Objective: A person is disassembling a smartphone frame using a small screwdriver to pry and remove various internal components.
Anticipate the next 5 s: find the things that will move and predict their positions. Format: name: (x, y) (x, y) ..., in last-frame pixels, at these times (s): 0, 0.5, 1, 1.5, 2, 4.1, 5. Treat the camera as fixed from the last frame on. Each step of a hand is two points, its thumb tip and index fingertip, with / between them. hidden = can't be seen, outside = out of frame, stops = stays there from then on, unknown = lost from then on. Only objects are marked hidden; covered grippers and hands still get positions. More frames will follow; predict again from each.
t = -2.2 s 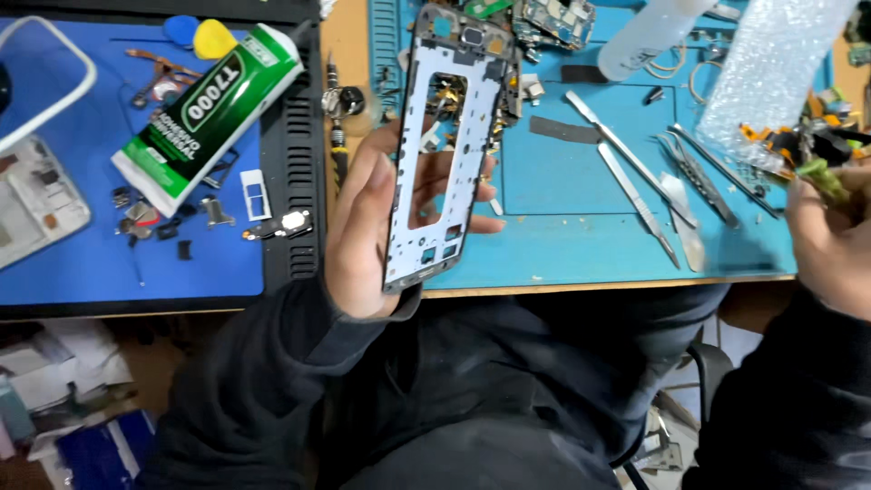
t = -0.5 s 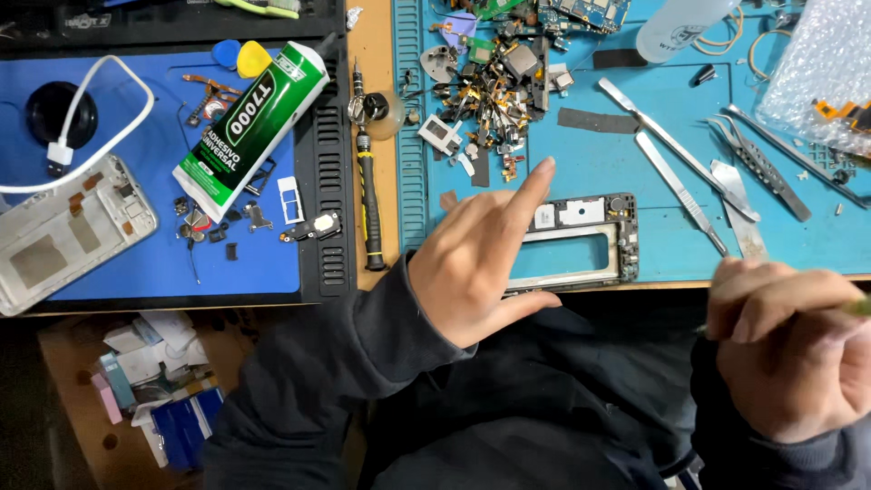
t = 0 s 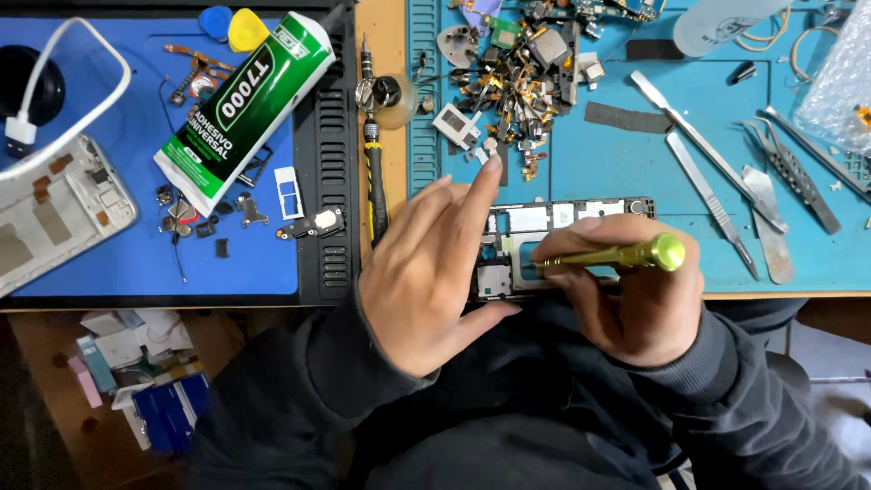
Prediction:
smartphone mid-frame: (551, 250) (546, 247) (542, 249) (538, 251) (577, 175) (567, 244) (558, 233)
green precision screwdriver: (612, 256) (607, 259) (599, 279) (588, 315) (849, 440) (853, 288) (676, 279)
left hand: (527, 310)/(492, 170) (527, 319)/(490, 167) (529, 318)/(490, 170) (543, 307)/(491, 168) (517, 277)/(413, 144) (536, 295)/(521, 220) (539, 295)/(513, 212)
right hand: (566, 271)/(589, 231) (562, 269)/(579, 246) (539, 271)/(552, 273) (541, 300)/(535, 282) (754, 389)/(725, 372) outside (626, 280)/(667, 261)

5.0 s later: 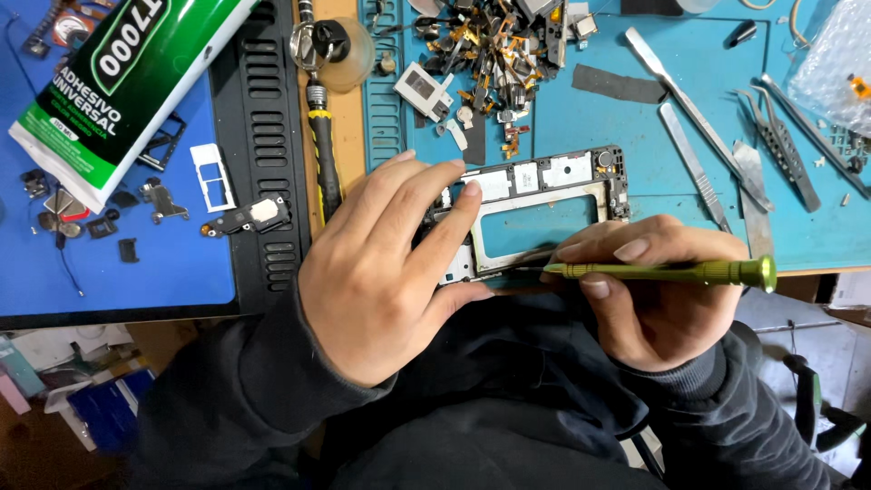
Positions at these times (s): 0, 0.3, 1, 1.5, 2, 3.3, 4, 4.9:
smartphone mid-frame: (524, 220) (522, 221) (522, 221) (521, 220) (523, 222) (546, 224) (390, 61) (359, 57)
green precision screwdriver: (653, 272) (654, 278) (652, 278) (647, 283) (586, 315) (726, 341) (631, 328) (596, 249)
left hand: (502, 289)/(472, 197) (496, 293)/(471, 197) (493, 293)/(471, 197) (494, 294)/(472, 196) (494, 272)/(472, 194) (487, 282)/(457, 191) (277, 236)/(392, 132) (255, 217)/(386, 143)
right hand: (598, 273)/(644, 253) (598, 277)/(647, 256) (596, 277)/(647, 259) (591, 278)/(644, 259) (533, 310)/(534, 295) (699, 302)/(681, 289) (568, 265)/(584, 275) (564, 194)/(567, 176)

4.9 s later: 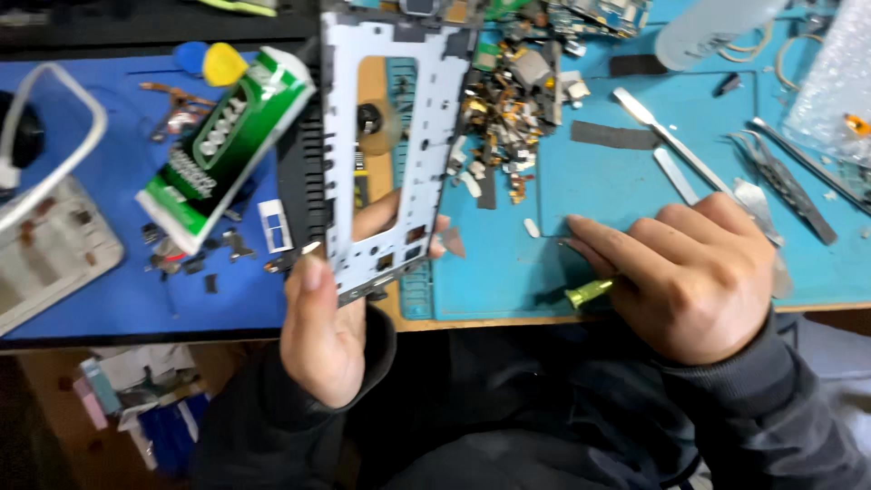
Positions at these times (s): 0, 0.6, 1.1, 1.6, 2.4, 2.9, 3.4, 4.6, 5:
smartphone mid-frame: (392, 143) (388, 143) (421, 209) (524, 251) (593, 295) (522, 275) (510, 253) (528, 254) (528, 250)
green precision screwdriver: (606, 286) (631, 313) outside (698, 284) (646, 252) (664, 207) (680, 217) stops
left hand: (315, 265)/(414, 201) (297, 252)/(411, 202) (337, 307)/(429, 255) (429, 341)/(515, 268) (547, 417)/(523, 282) (510, 336)/(500, 227) (591, 297)/(583, 210) (607, 277)/(618, 225) (624, 287)/(607, 212)
right hand: (574, 236)/(577, 220) (599, 267)/(613, 259) outside (726, 298)/(724, 274) (679, 266)/(664, 255) (677, 229)/(678, 231) (657, 277)/(668, 258) (627, 295)/(653, 299) (643, 314)/(661, 311)

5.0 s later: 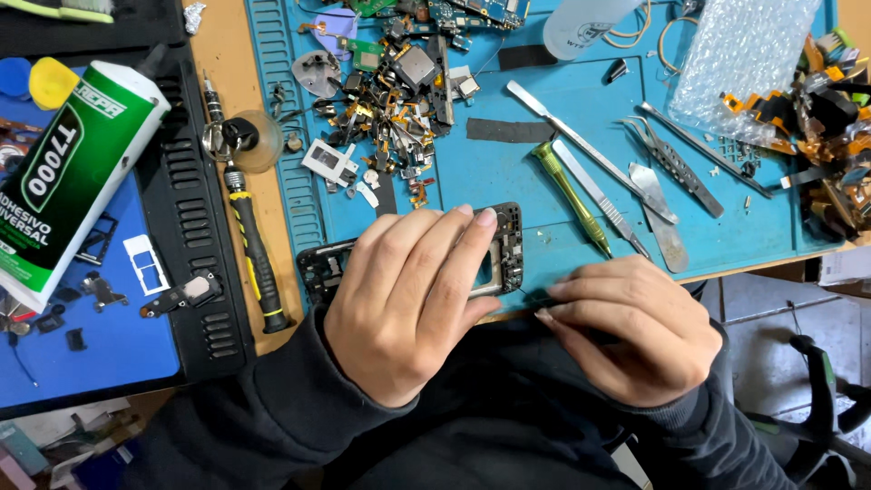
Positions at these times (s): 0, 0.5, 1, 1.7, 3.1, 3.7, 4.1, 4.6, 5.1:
smartphone mid-frame: (411, 264) (410, 265) (405, 277) (430, 283) (435, 272) (454, 268) (471, 267) (468, 261) (472, 258)
green precision screwdriver: (574, 203) (574, 203) (574, 203) (563, 209) (541, 220) stops
left hand: (510, 292)/(484, 218) (510, 287)/(485, 226) (504, 300)/(473, 224) (510, 314)/(494, 237) (520, 269)/(506, 267) (540, 276)/(515, 276) (544, 283)/(516, 285) (537, 290)/(524, 255) (540, 269)/(526, 278)
right hand: (541, 311)/(555, 307) (602, 303)/(620, 298) (518, 169)/(525, 92) (589, 225)/(596, 219) (571, 257)/(570, 239) (563, 292)/(515, 253) (565, 288)/(524, 255) (586, 274)/(563, 249) (614, 225)/(624, 196)

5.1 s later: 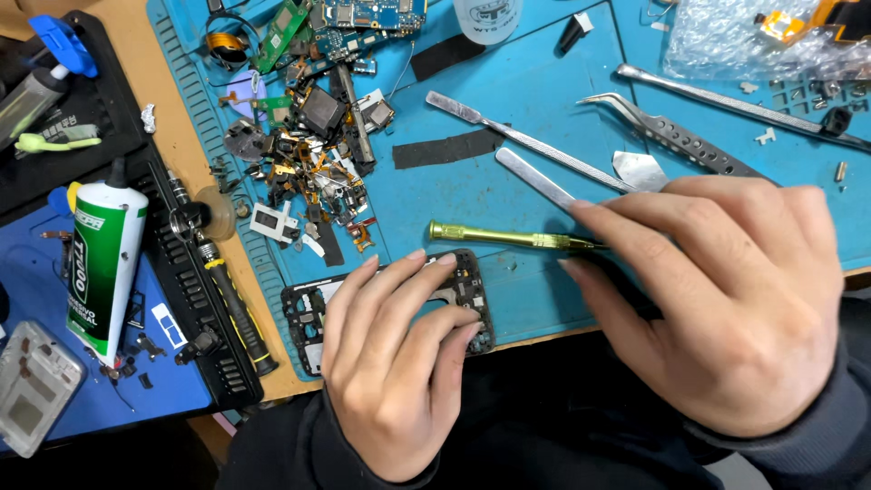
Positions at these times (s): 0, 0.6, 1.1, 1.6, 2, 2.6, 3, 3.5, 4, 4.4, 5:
smartphone mid-frame: (388, 312) (375, 319) (375, 317) (370, 318) (373, 321) stops
green precision screwdriver: (510, 237) (508, 242) (706, 225) (609, 304) (608, 353) (575, 347) (571, 345) (571, 345) (570, 349) (568, 348) (579, 369)
left hand: (465, 316)/(467, 319) (454, 331)/(457, 319) (456, 322)/(453, 319) (452, 324)/(454, 317) (459, 335)/(458, 327) (469, 345)/(464, 333) (465, 342)/(468, 335) (455, 350)/(465, 326) (457, 345)/(469, 334) (463, 346)/(468, 346) (469, 361)/(474, 332)
right hand: (570, 247)/(580, 209) (544, 257)/(536, 221) (660, 271)/(661, 213) (561, 333)/(600, 306) (574, 373)/(581, 368) (567, 357)/(565, 348) (564, 357)/(559, 340) (579, 359)/(564, 350) (577, 354)/(568, 351) (568, 354)/(564, 350) (582, 375)/(567, 377)

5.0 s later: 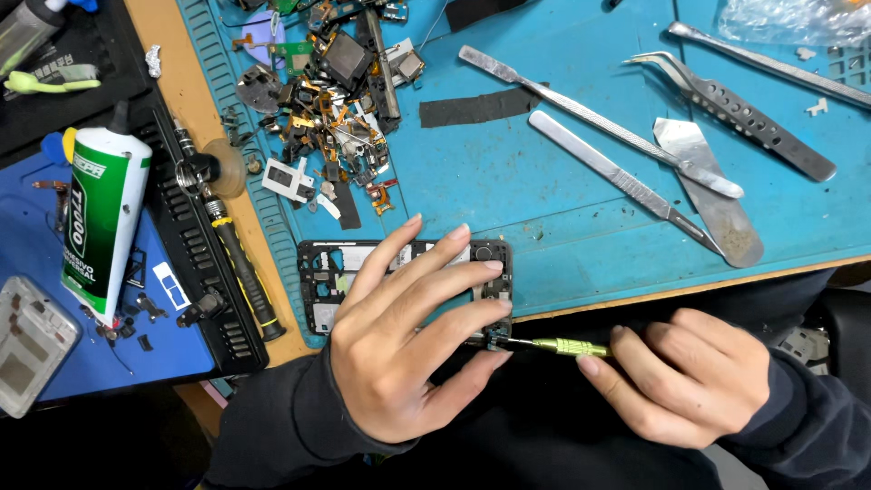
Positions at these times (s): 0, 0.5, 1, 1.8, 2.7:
smartphone mid-frame: (406, 293) (402, 291) (398, 295) (397, 292) (375, 318)
green precision screwdriver: (599, 351) (625, 338) (631, 331) (615, 334) (577, 247)
left hand: (501, 336)/(506, 306) (498, 340)/(489, 340) (478, 314)/(481, 306) (475, 302)/(473, 301) (463, 306)/(455, 315)
right hand: (606, 356)/(592, 358) (651, 363)/(623, 344) (660, 363)/(626, 332) (636, 370)/(610, 335) (626, 282)/(557, 249)

